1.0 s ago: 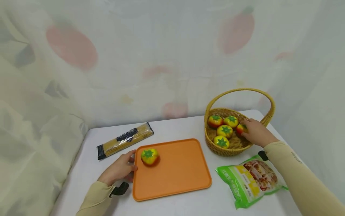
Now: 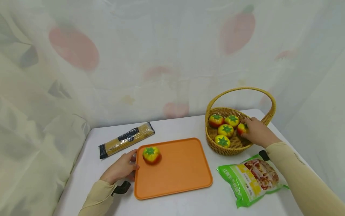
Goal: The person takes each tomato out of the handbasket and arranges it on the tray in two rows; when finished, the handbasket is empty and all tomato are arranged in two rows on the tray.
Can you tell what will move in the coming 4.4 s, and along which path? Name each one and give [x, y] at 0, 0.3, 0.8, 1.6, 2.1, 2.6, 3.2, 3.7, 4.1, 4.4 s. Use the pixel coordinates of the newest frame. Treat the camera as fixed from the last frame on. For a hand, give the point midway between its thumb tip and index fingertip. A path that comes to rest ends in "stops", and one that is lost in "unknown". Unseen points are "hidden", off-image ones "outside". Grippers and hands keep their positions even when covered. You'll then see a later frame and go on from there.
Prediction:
yellow-red tomato: [244, 129] [242, 128] [214, 131] [176, 150] [174, 151] stops
right hand: [238, 128] [235, 127] [207, 131] [168, 150] [166, 152] [165, 153] [166, 150] [181, 144] [216, 130] [227, 121]

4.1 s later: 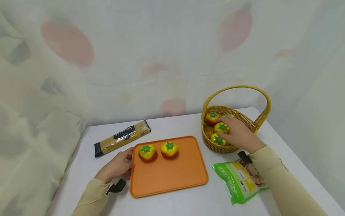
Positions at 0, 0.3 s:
right hand: [213, 128] [224, 119]

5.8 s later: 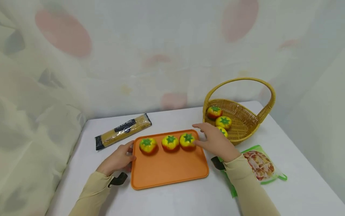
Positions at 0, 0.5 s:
right hand: [190, 135] [221, 120]

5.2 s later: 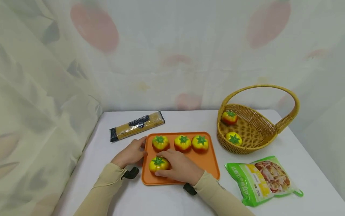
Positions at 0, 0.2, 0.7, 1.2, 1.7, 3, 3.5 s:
yellow-red tomato: [233, 139] [233, 139] [233, 139] [233, 139] [233, 139] [235, 134] [235, 128]
right hand: [151, 166] [151, 166] [152, 165] [161, 157] [217, 135] [230, 132] [230, 128]

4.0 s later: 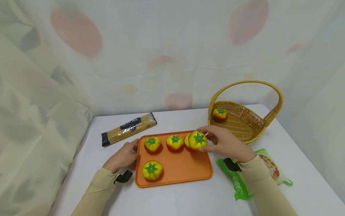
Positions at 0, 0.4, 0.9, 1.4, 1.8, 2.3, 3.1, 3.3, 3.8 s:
yellow-red tomato: [198, 140] [181, 156] [177, 163] stops
right hand: [194, 142] [176, 156] [172, 163] [173, 165] [173, 165] [175, 162] [182, 156] [192, 144] [217, 116]

